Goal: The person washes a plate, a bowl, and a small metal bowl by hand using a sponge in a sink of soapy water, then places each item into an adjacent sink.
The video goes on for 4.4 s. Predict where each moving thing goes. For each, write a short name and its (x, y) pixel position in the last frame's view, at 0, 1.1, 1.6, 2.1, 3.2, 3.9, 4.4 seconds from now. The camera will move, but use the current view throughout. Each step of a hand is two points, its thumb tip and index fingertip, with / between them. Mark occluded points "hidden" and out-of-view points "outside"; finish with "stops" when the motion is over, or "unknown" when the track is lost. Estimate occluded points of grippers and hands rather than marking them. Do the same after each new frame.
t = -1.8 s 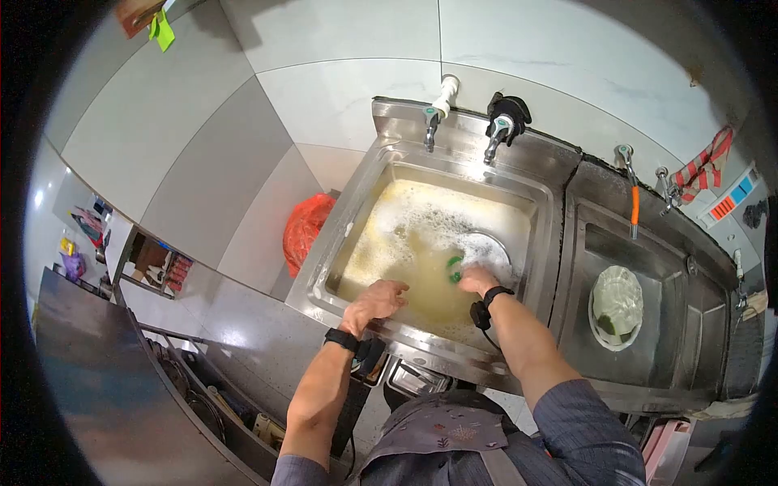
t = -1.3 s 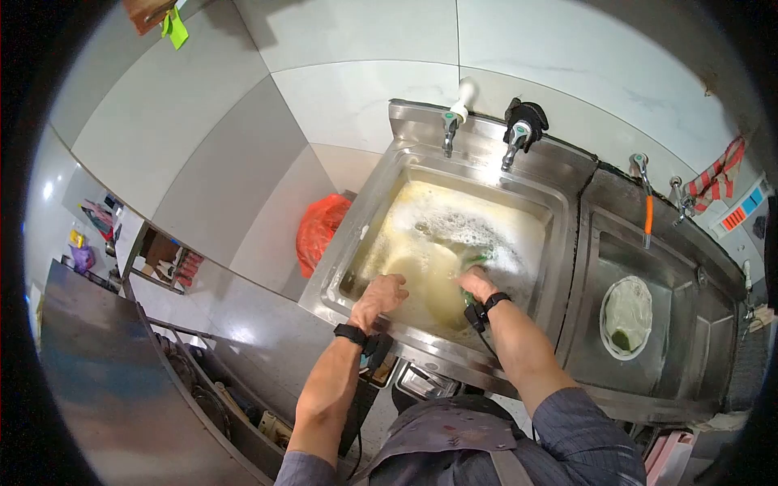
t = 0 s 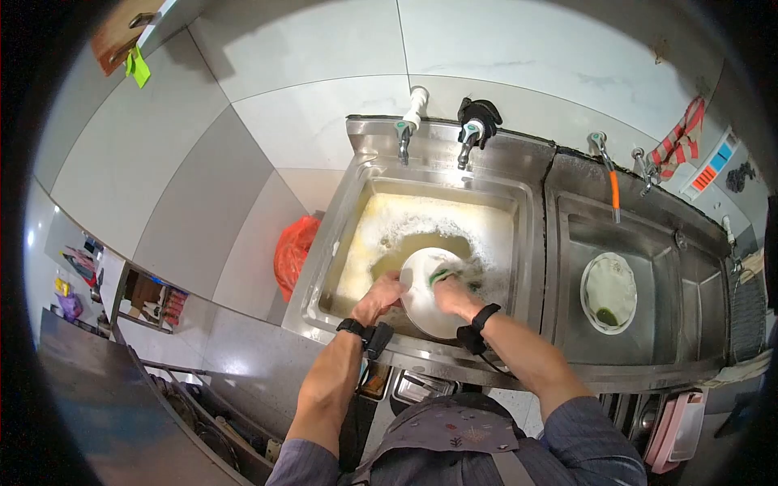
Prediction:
green scouring sponge: (440, 276) (418, 253) (433, 257) (413, 257) (425, 247) (444, 262) (417, 269)
white plate with faint floral pattern: (433, 292) (429, 298) (429, 291) (425, 297) (429, 290) (415, 270) (431, 285)
left hand: (409, 287)/(412, 280) (407, 301)/(414, 286) (401, 304)/(405, 286) (402, 294)/(409, 277) (403, 277)/(406, 278) (391, 271)/(393, 267) (399, 278)/(403, 277)
right hand: (445, 296)/(445, 292) (419, 264)/(428, 253) (449, 262)/(456, 250) (405, 265)/(418, 263) (426, 251)/(434, 238) (454, 282)/(457, 261) (420, 252)/(420, 239)

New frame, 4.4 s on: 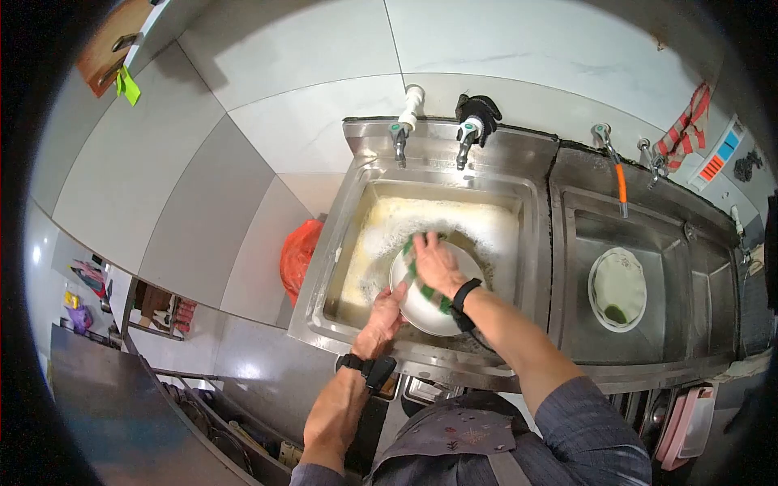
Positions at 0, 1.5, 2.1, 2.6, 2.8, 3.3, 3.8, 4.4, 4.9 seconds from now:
green scouring sponge: (421, 273) (420, 286) (451, 271) (399, 295) (421, 286) (412, 291) (403, 268) (429, 267) (459, 275)
white plate with faint floral pattern: (435, 289) (408, 278) (406, 277) (389, 275) (397, 279) (393, 281) (427, 295) (417, 271) (430, 289)
left hand: (401, 283)/(406, 282) (382, 268)/(386, 266) (389, 284)/(388, 275) (388, 285)/(390, 275) (388, 284)/(388, 277) (395, 288)/(395, 281) (415, 307)/(416, 292) (405, 290)/(404, 278) (413, 311)/(411, 294)
right hand: (422, 256)/(422, 242) (445, 292)/(432, 279) (457, 268)/(465, 264) (411, 299)/(402, 287) (426, 280)/(422, 277) (426, 296)/(416, 283) (396, 253)/(390, 247) (425, 278)/(432, 264) (415, 242)/(415, 242)

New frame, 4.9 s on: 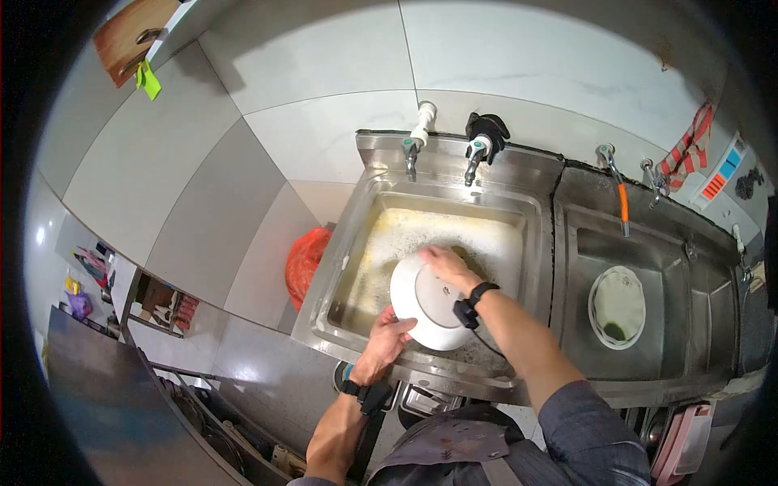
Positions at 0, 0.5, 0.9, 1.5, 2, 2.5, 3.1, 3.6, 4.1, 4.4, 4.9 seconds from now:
green scouring sponge: (464, 288) (495, 297) stops
white plate with faint floral pattern: (434, 300) (412, 278) (425, 280) (467, 268) (665, 286) (650, 311) (607, 311) (617, 301) stops
left hand: (416, 319)/(415, 303) (397, 295)/(394, 284) (412, 291)/(417, 290) (423, 302)/(425, 296) (456, 298)/(455, 293) (524, 257)/(522, 251) (588, 324)/(586, 305) (609, 317)/(606, 299) (488, 282)/(482, 281) (395, 310)/(393, 308) (387, 316)/(390, 317)
right hand: (422, 254)/(421, 254) (426, 316)/(449, 289) (461, 292)/(464, 287) (521, 291)/(525, 291) (683, 304)/(685, 305) (670, 322)/(672, 325) (637, 333)/(637, 330) (635, 317)/(638, 309) (513, 265)/(517, 262) (449, 274)/(456, 273) (432, 273)/(434, 280)

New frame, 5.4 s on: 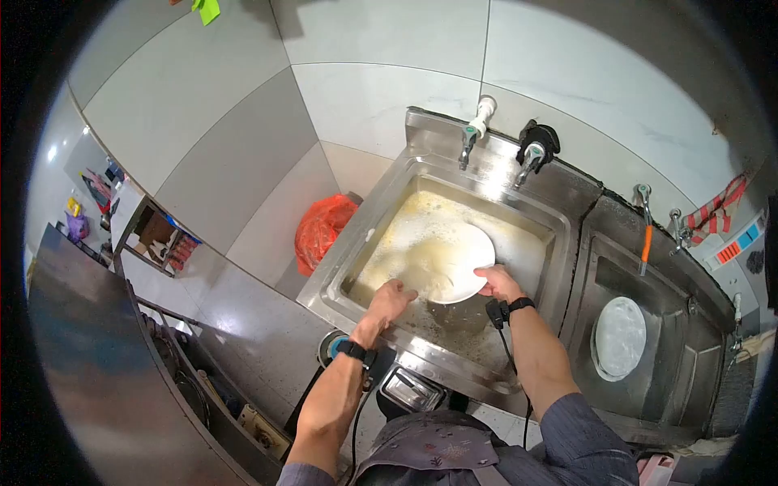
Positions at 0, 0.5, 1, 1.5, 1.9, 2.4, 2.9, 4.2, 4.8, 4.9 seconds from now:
green scouring sponge: hidden hidden hidden hidden hidden (496, 299) hidden (468, 302) (457, 278) (456, 283)
plain white shallow bowl: (452, 261) (455, 284) (446, 295) (446, 290) (449, 298) (468, 312) (482, 297) (469, 298) stops
left hand: (414, 292)/(402, 290) (424, 291)/(418, 298) (412, 279)/(400, 282) (408, 277)/(403, 276) (407, 283)/(404, 283) (428, 306)/(423, 307) (460, 288)/(461, 294) (447, 266)/(447, 278) (449, 272)/(453, 282) (445, 267)/(455, 282)
right hand: (475, 269)/(474, 268) (486, 289)/(484, 289) (479, 288)/(478, 286) (481, 266)/(485, 263) (494, 322)/(499, 320) (484, 297)/(485, 295) (501, 301)/(505, 304) (449, 279)/(454, 278) (455, 267)/(458, 260) (448, 274)/(449, 263)

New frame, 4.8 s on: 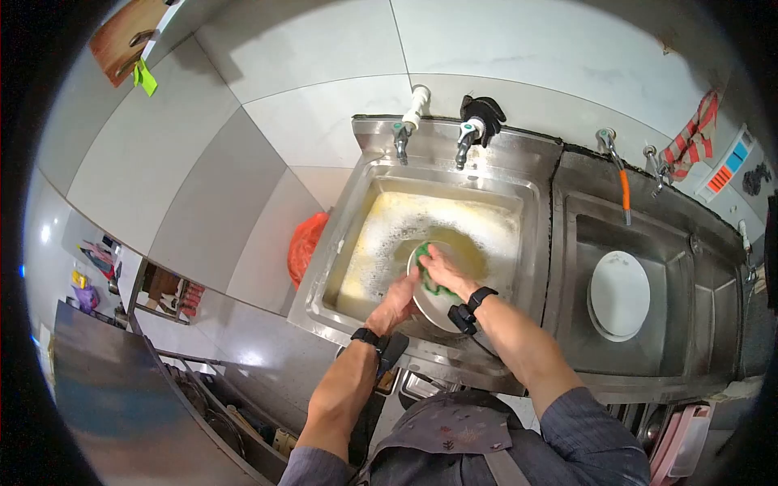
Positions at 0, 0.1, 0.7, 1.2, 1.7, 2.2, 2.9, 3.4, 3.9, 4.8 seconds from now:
green scouring sponge: (428, 270) (426, 274) (464, 256) (473, 225) (434, 252) (416, 263) (445, 269) (447, 286) (442, 243) (442, 243)
plain white shallow bowl: (442, 286) (443, 282) (431, 278) (429, 254) (400, 261) (432, 274) (420, 269) (444, 252) (444, 275) (449, 265)
left hand: (414, 266)/(424, 274) (410, 261)/(427, 273) (398, 266)/(401, 264) (391, 254)/(393, 260) (369, 256)/(379, 256) (396, 275)/(401, 261) (392, 277)/(391, 259) (436, 285)/(438, 269) (432, 327)/(436, 319) (450, 349)/(446, 343)
right hand: (423, 260)/(427, 252) (416, 267)/(418, 257) (461, 265)/(470, 254) (462, 230)/(462, 222) (446, 265)/(444, 258) (409, 292)/(410, 283) (447, 249)/(455, 244) (438, 251)/(440, 261) (470, 280)/(470, 286) (458, 249)/(465, 250)

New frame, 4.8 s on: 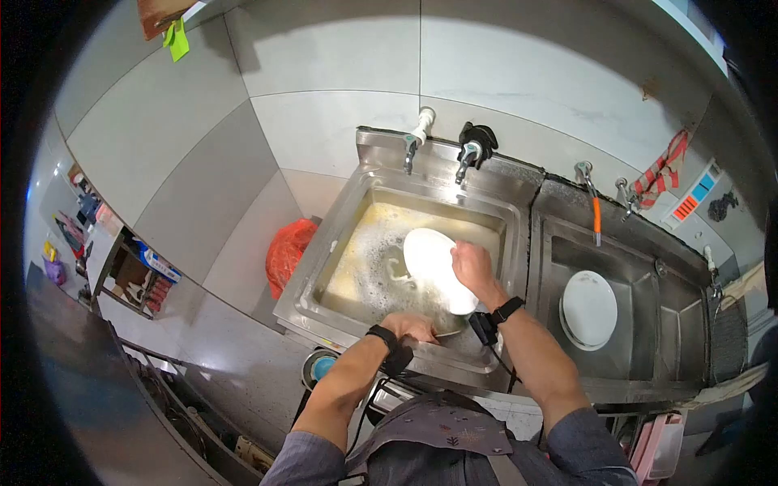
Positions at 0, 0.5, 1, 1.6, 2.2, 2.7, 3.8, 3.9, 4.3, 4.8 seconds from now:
green scouring sponge: (424, 258) (424, 258) (424, 258) (424, 258) (424, 258) (424, 258) (424, 258) (424, 258) (424, 258) (432, 278)
plain white shallow bowl: (439, 270) (498, 247) (584, 263) (619, 323) (589, 311) stops
small metal bowl: (442, 322) (461, 321) (482, 316) (494, 306) (494, 306) hidden (407, 279) (409, 284) (388, 285) (383, 269)
left hand: (438, 347)/(431, 343) (457, 308)/(450, 300) (476, 301)/(473, 296) (592, 366)/(604, 346) (570, 352)/(576, 340) (512, 280)/(513, 276) (381, 292)/(369, 294) (382, 294)/(373, 298) (373, 289)/(366, 273) (369, 287)/(356, 260)
right hand: (454, 251)/(459, 253) (540, 245)/(541, 242) (623, 276)/(623, 273) (649, 327)/(650, 329) (620, 321)/(624, 318) (528, 248)/(524, 247) (437, 272)/(434, 264) (436, 274)/(432, 269) (429, 254)/(433, 234) (429, 268)/(433, 266)

